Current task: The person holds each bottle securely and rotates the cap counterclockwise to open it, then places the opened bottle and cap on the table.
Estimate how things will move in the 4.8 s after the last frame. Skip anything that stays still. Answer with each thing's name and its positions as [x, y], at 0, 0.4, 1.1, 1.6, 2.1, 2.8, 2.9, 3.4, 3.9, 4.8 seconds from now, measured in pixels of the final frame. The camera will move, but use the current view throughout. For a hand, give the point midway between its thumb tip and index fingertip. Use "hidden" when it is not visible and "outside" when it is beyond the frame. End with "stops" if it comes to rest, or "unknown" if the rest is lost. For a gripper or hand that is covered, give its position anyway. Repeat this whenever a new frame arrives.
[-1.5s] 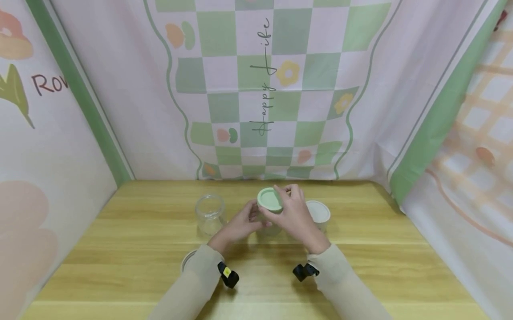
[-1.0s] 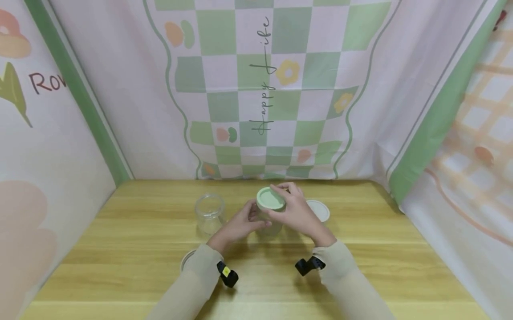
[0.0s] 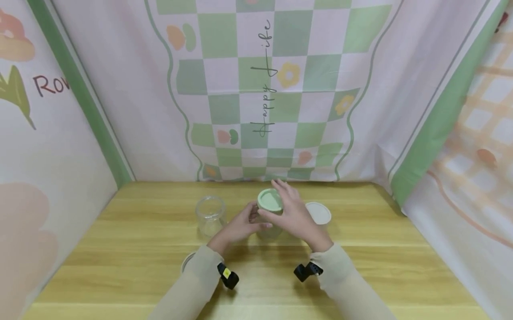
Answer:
green jar lid: [272, 201] [272, 201] [272, 201] [271, 201] [271, 201] [271, 201] [271, 201] [271, 201] [273, 196] [279, 209]
right hand: [276, 195] [278, 197] [277, 200] [279, 200] [279, 201] [276, 199] [277, 199] [277, 199] [279, 193] [281, 205]

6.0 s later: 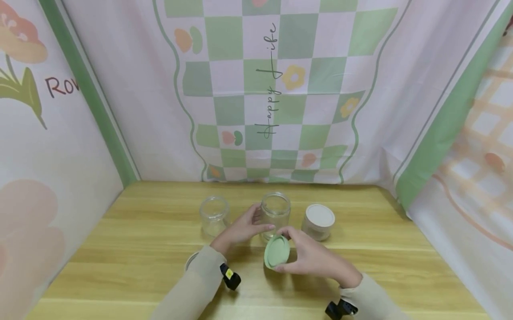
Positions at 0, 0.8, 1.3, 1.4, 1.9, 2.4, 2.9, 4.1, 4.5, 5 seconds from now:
green jar lid: [277, 252] [275, 265] [276, 265] [276, 265] [276, 265] [276, 265] [276, 265] hidden hidden hidden
left hand: [281, 213] [280, 213] [279, 209] [278, 207] [285, 201] [310, 203] [332, 215] [329, 221] stops
right hand: [286, 251] [285, 263] [287, 255] [289, 250] [305, 225] [326, 217] [337, 215] [327, 209] stops

